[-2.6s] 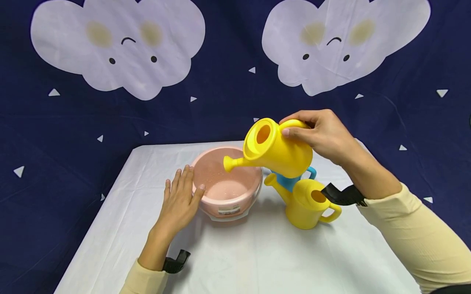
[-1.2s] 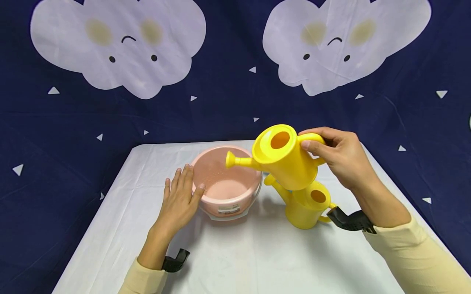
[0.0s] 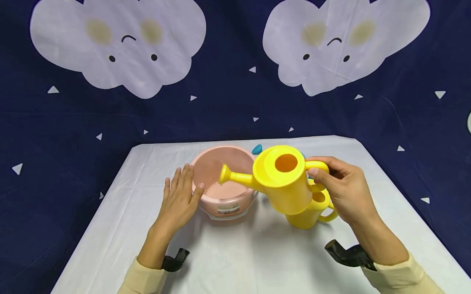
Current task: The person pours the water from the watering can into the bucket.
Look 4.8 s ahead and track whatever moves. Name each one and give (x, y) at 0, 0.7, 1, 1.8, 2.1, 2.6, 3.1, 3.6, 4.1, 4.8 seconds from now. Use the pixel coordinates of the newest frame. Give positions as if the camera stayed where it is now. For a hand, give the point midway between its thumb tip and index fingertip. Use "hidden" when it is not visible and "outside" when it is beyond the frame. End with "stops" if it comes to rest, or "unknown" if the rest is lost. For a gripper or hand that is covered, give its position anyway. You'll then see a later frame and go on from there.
yellow watering can: (284, 179) (280, 194) (280, 200) (280, 212) (280, 214) (281, 219) (280, 225) (278, 230) (275, 234) (274, 236)
right hand: (308, 167) (307, 183) (307, 191) (306, 204) (307, 208) (308, 214) (307, 220) (303, 224) (299, 228) (296, 230)

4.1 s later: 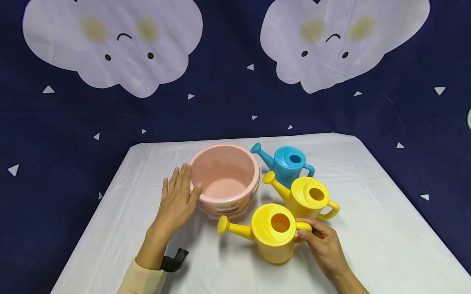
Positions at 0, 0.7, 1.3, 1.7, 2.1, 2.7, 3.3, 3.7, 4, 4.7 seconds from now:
right hand: (298, 227) (295, 228) (296, 230) (296, 231) (297, 232) (309, 227) (325, 224) (335, 220) (343, 216) (343, 210)

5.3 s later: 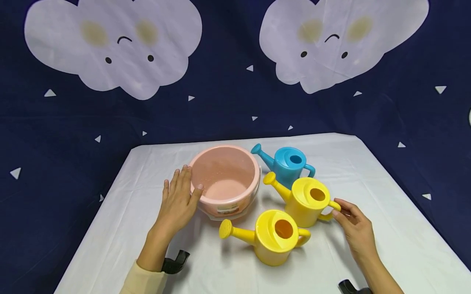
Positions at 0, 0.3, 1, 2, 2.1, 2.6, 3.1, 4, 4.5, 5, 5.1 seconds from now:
yellow watering can: (308, 202) (308, 202) (307, 202) (308, 202) (308, 202) (310, 203) (312, 201) (316, 192) (315, 185) (312, 180) (311, 179)
right hand: (335, 206) (332, 205) (329, 205) (329, 205) (329, 205) (333, 204) (337, 201) (341, 191) (342, 182) (339, 175) (338, 174)

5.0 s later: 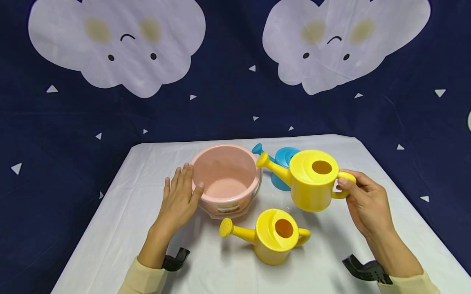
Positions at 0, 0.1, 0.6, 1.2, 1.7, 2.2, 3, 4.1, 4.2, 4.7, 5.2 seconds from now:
yellow watering can: (313, 180) (312, 180) (306, 175) (299, 171) (295, 165) (292, 161) (289, 156) (285, 149) (285, 148) (282, 147) (281, 146)
right hand: (340, 176) (339, 175) (333, 168) (324, 162) (318, 154) (313, 149) (307, 142) (298, 132) (298, 131) (294, 129) (289, 128)

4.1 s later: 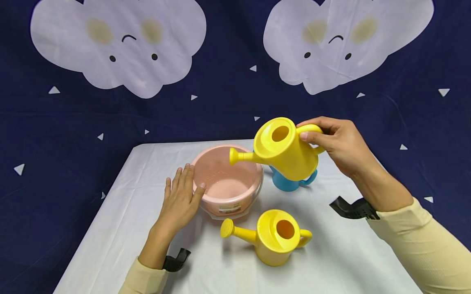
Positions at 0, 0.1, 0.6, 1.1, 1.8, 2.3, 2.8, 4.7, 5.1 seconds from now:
yellow watering can: (286, 149) (286, 149) (284, 148) (282, 146) (281, 145) (280, 145) (279, 144) stops
right hand: (300, 132) (299, 132) (295, 129) (291, 128) (288, 126) (287, 125) (284, 125) (279, 123) (280, 123)

